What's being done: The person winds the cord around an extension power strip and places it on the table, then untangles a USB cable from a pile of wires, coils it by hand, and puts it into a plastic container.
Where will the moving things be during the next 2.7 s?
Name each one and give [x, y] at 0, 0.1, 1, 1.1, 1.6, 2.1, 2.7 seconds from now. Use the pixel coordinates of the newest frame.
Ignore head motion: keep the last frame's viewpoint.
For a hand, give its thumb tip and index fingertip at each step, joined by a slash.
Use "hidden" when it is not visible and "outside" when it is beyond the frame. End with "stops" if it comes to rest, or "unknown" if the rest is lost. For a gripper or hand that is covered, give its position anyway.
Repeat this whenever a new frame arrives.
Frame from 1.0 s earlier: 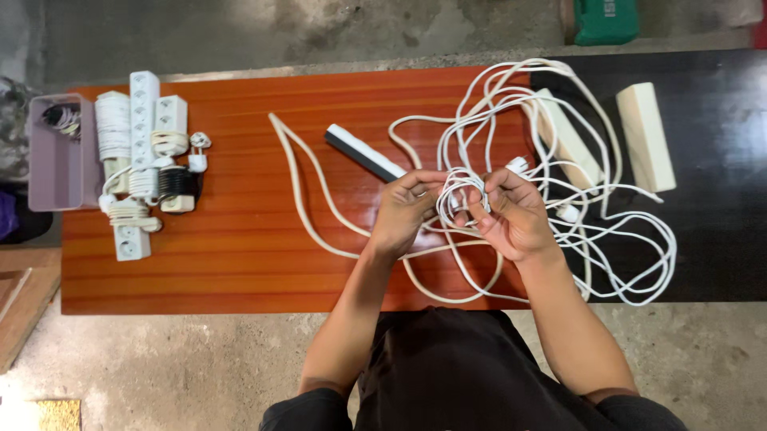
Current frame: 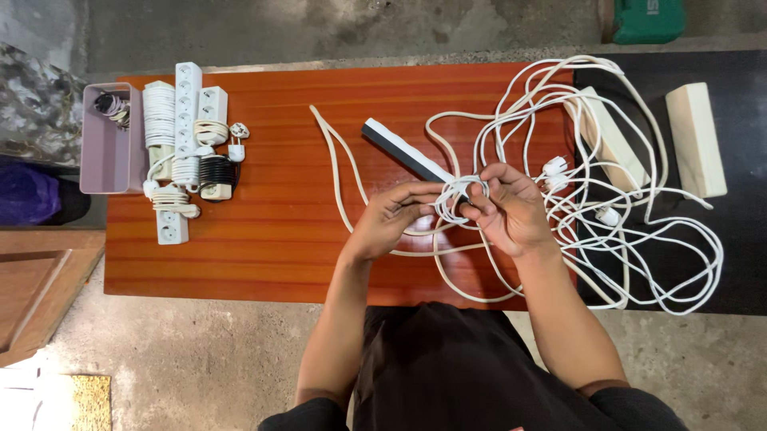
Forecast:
coiled white USB cable: [460, 199] [450, 195] [336, 165] [333, 165] [260, 156] [197, 158] [154, 152]
left hand: [427, 207]/[440, 188] [423, 205]/[426, 182] [313, 169]/[312, 157] [309, 164]/[306, 161] [249, 173]/[238, 154] [186, 173]/[186, 163] [144, 165]/[143, 156]
right hand: [498, 183]/[489, 177] [489, 178]/[479, 173] [354, 172]/[356, 158] [352, 171]/[354, 157] [277, 164]/[280, 151] [207, 169]/[217, 154] [168, 157]/[171, 140]

